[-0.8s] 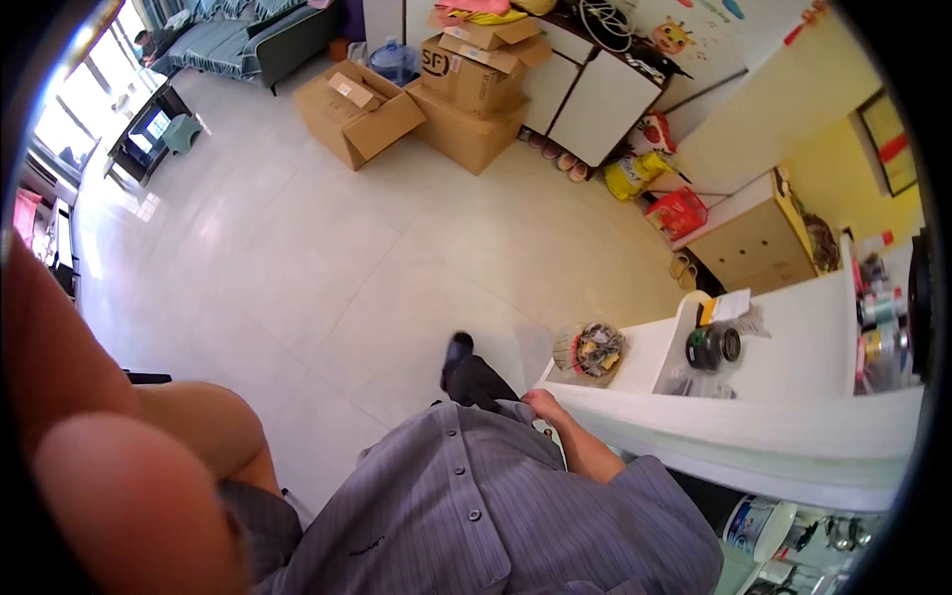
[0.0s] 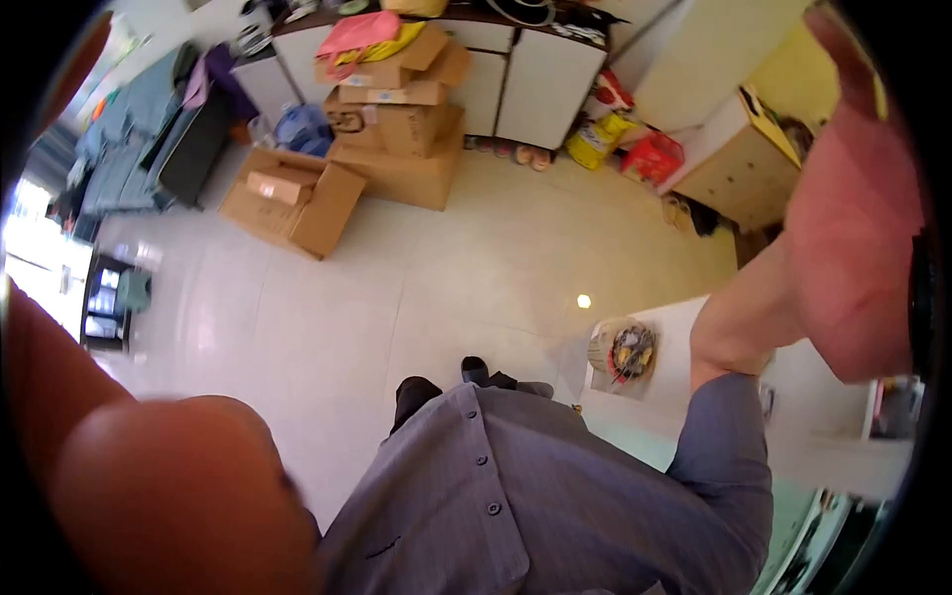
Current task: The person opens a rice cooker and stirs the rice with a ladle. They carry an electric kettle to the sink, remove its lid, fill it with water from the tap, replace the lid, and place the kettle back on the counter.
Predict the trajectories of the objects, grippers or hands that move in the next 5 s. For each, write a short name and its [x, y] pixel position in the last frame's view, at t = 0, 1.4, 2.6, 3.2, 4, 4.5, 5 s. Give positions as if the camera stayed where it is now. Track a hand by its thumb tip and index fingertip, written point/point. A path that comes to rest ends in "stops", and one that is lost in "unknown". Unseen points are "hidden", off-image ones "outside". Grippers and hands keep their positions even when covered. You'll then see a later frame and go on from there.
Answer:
left hand: [139, 441]/[71, 330] outside unknown

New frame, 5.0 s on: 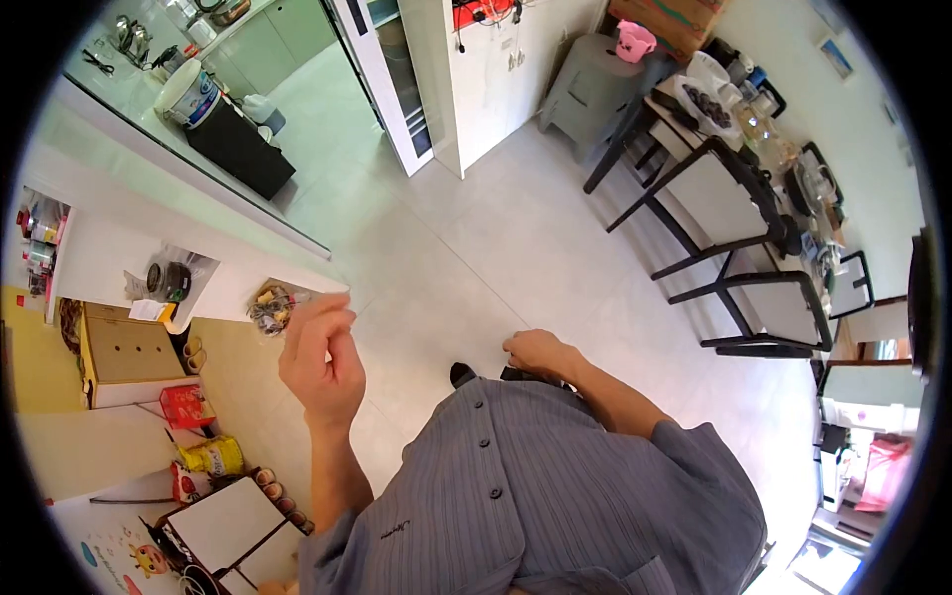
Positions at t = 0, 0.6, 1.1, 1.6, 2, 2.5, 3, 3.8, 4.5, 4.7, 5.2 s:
left hand: [334, 321]/[343, 315] [354, 330]/[369, 321] [375, 315]/[387, 308] [388, 323]/[402, 318] [404, 314]/[417, 303] [422, 307]/[422, 297] [404, 314]/[402, 305] [338, 363]/[344, 357] [382, 327]/[375, 333] [414, 294]/[405, 311] [573, 157]/[578, 146]
right hand: [512, 361]/[515, 354] [511, 368]/[513, 362] [512, 370]/[515, 364] [518, 370]/[520, 364] [519, 367]/[521, 360] [518, 368]/[520, 361] [513, 369]/[517, 363] [485, 383]/[488, 375] [490, 372]/[493, 367] [500, 364]/[505, 359] [561, 282]/[564, 279]

